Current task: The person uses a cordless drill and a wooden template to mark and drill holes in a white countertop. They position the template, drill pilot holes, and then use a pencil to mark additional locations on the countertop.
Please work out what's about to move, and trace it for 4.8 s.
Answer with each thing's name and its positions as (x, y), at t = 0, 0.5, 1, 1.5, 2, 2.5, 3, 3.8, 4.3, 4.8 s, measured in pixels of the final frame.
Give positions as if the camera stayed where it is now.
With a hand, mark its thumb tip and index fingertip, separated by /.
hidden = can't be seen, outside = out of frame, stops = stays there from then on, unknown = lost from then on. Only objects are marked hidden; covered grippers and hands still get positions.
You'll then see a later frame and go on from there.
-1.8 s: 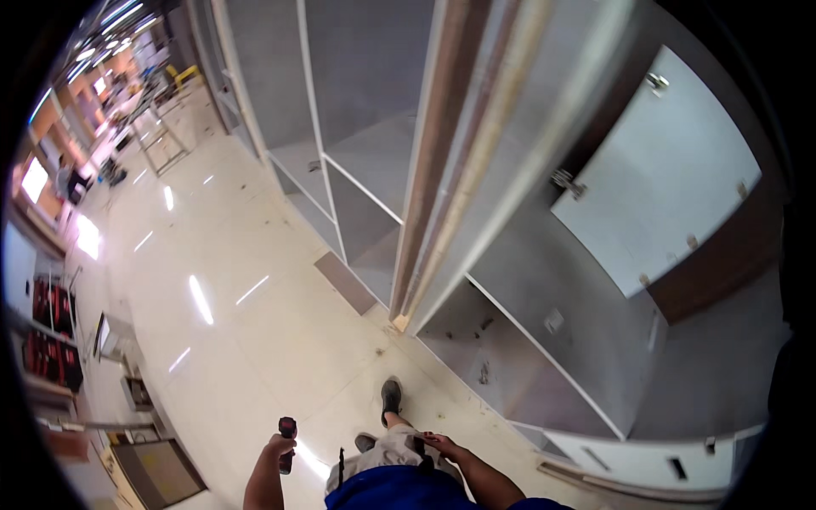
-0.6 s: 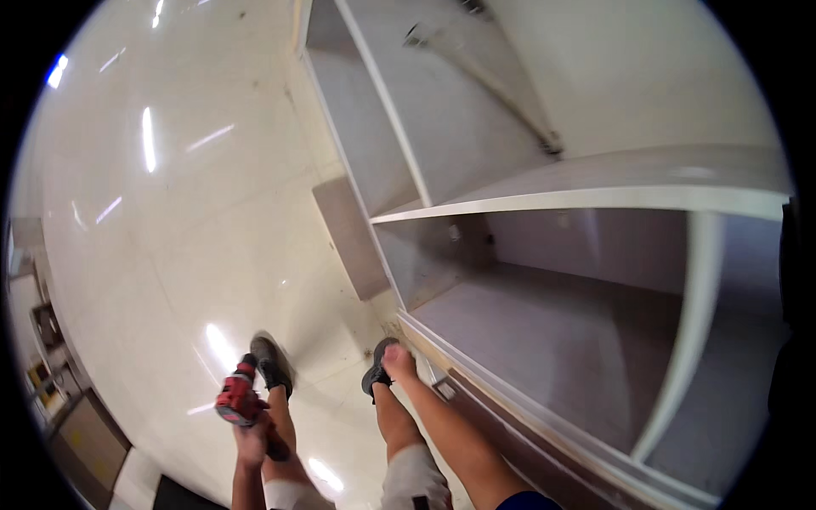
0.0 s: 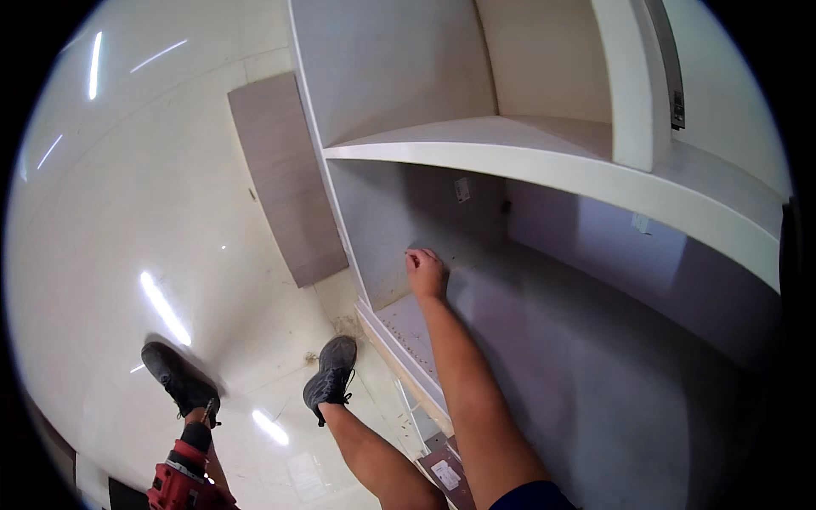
red cordless drill: (181, 482) (151, 442) (134, 465) hidden hidden hidden hidden hidden hidden hidden
left hand: outside/(221, 494) (182, 505)/(171, 485) (186, 503)/(180, 484) unknown
right hand: (409, 257)/(411, 254) (472, 182)/(476, 182) (449, 214)/(453, 213) (228, 422)/(230, 419) unknown

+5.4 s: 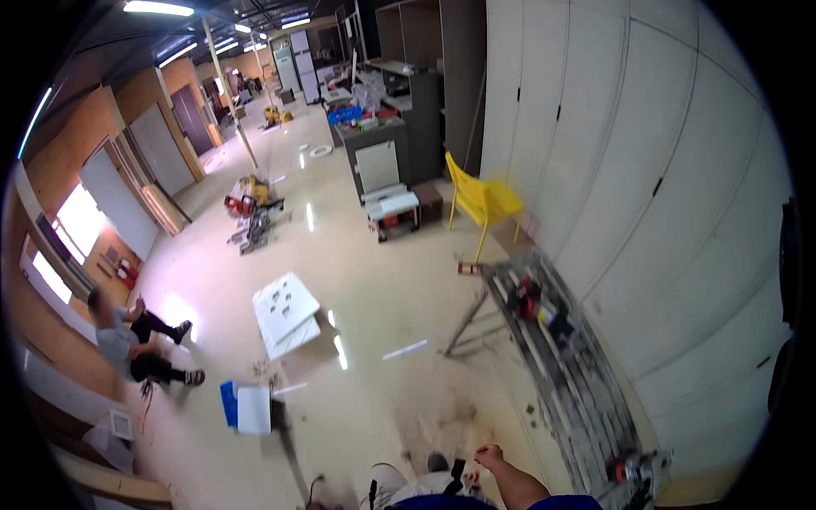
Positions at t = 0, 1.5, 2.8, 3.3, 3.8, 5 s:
red cordless drill: hidden (282, 176) (279, 116) (273, 106) (285, 97) (313, 87)
small thin metal bit: hidden (312, 137) (292, 93) hidden hidden (318, 88)
left hand: (319, 498)/(318, 498) (290, 171)/(290, 172) (281, 114)/(282, 116) (282, 105)/(282, 105) (289, 96)/(290, 97) (318, 85)/(318, 88)
right hand: (473, 457)/(476, 455) (314, 136)/(315, 135) (292, 94)/(293, 93) (284, 93)/(284, 94) (295, 83)/(296, 82) (319, 89)/(319, 88)

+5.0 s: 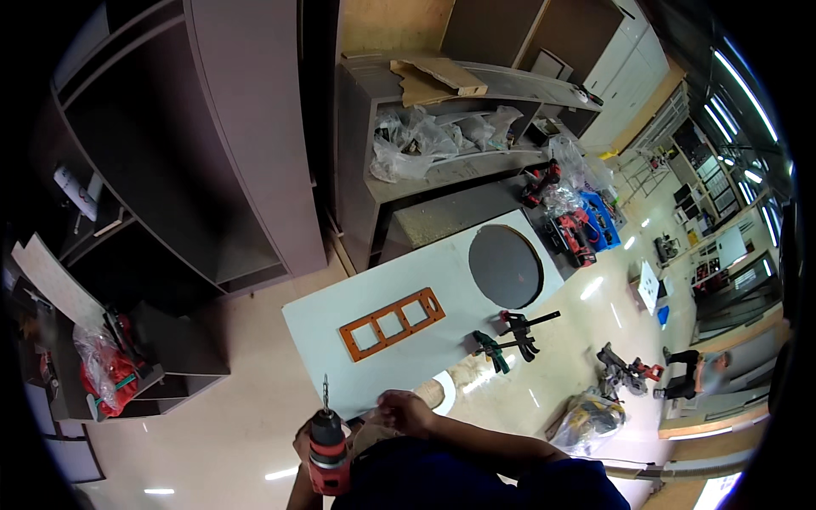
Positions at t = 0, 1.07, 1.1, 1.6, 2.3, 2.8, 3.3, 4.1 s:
red cordless drill: (328, 455) (343, 432) (343, 434) (337, 436) (346, 430) (366, 401) (367, 391) (369, 374)
small thin metal bit: (371, 411) hidden hidden hidden hidden hidden hidden (365, 338)
left hand: (320, 427)/(329, 423) (338, 404)/(339, 400) (337, 406)/(338, 402) (321, 414)/(332, 412) (328, 410)/(338, 410) (375, 402)/(365, 390) (376, 409)/(368, 389) (377, 387)/(366, 376)
right hand: (385, 397)/(379, 400) (410, 321)/(408, 323) (408, 323)/(409, 323) (405, 329)/(412, 328) (408, 330)/(418, 328) (411, 330)/(412, 332) (387, 346)/(380, 353) (379, 347)/(376, 355)

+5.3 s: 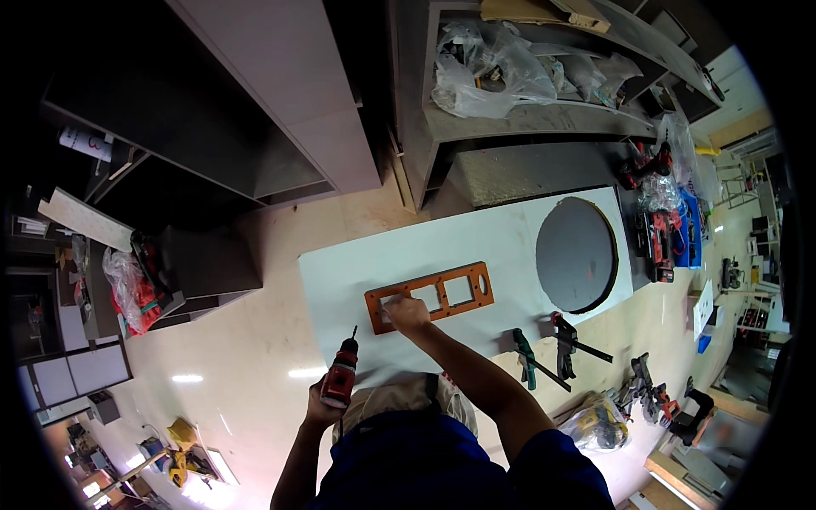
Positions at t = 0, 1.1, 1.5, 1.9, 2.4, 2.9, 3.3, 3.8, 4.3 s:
red cordless drill: (339, 379) (350, 369) (365, 344) (381, 330) (385, 326) (392, 328) (396, 329) (404, 328) (408, 327)
left hand: (349, 398)/(344, 381) (354, 394)/(358, 378) (359, 372)/(364, 356) (375, 354)/(373, 345) (376, 350)/(373, 344) (384, 351)/(384, 342) (387, 349)/(387, 340) (392, 348)/(391, 338) (395, 347)/(392, 336)
right hand: (391, 312)/(393, 311) (393, 328)/(397, 323) (406, 320)/(409, 312) (410, 311)/(413, 304) (408, 310)/(412, 303) (413, 328)/(426, 316) (418, 329)/(429, 317) (424, 327)/(433, 316) (424, 325)/(432, 315)

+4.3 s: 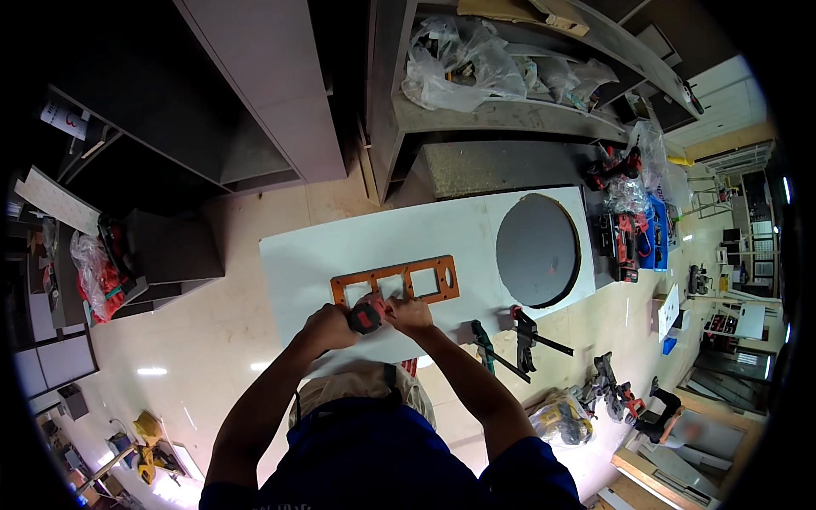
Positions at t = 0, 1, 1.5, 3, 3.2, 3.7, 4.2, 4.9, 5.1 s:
red cordless drill: (366, 315) (350, 307) (346, 303) (339, 303) (339, 302) (344, 305) (341, 299) stops
left hand: (353, 335)/(349, 324) (336, 325)/(328, 321) (336, 326)/(327, 320) (325, 321)/(322, 310) (325, 322)/(320, 312) (334, 323)/(325, 316) (340, 322)/(330, 314) (334, 319)/(332, 307) (332, 320)/(331, 311)
right hand: (383, 315)/(391, 305) (386, 311)/(388, 303) (385, 311)/(386, 303) (408, 341)/(398, 350) stops

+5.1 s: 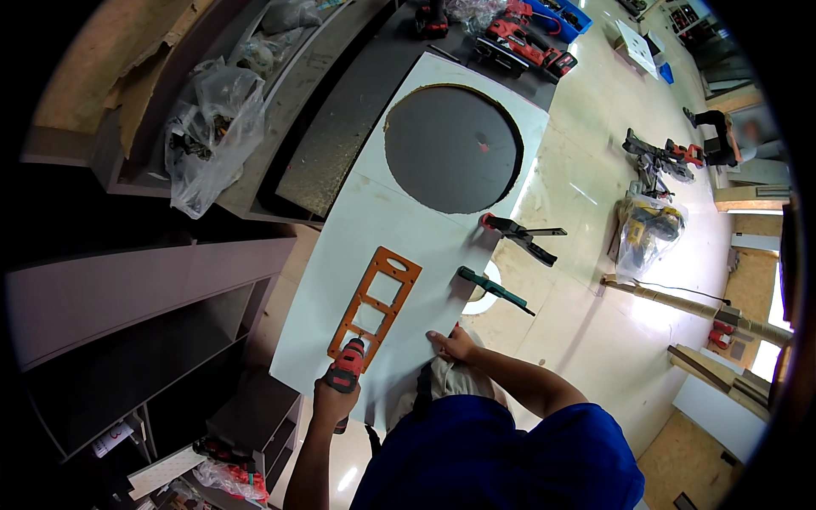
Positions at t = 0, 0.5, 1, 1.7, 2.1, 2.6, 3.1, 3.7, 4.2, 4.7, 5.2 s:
red cordless drill: (345, 367) (349, 366) (347, 364) (360, 364) (356, 429) (363, 466) (356, 466) (302, 304) (324, 156) (330, 152) (331, 154)
small thin metal bit: hidden hidden hidden hidden hidden (351, 400) (351, 404) hidden hidden (371, 94) hidden
left hand: (354, 383)/(348, 376) (359, 381)/(350, 365) (355, 379)/(348, 373) (373, 380)/(365, 375) (377, 438)/(369, 434) (378, 472)/(363, 463) (373, 470)/(357, 461) (322, 317)/(313, 310) (332, 169)/(319, 151) (321, 173)/(317, 142) (316, 178)/(313, 149)
right hand: (431, 332)/(433, 340) (431, 333)/(433, 341) (431, 334)/(432, 340) (439, 329)/(449, 333) (461, 317)/(457, 323) (361, 401)/(350, 398) (362, 404)/(353, 399) (371, 161)/(368, 163) (379, 116)/(377, 116) (381, 103)/(375, 102) (390, 108)/(383, 107)

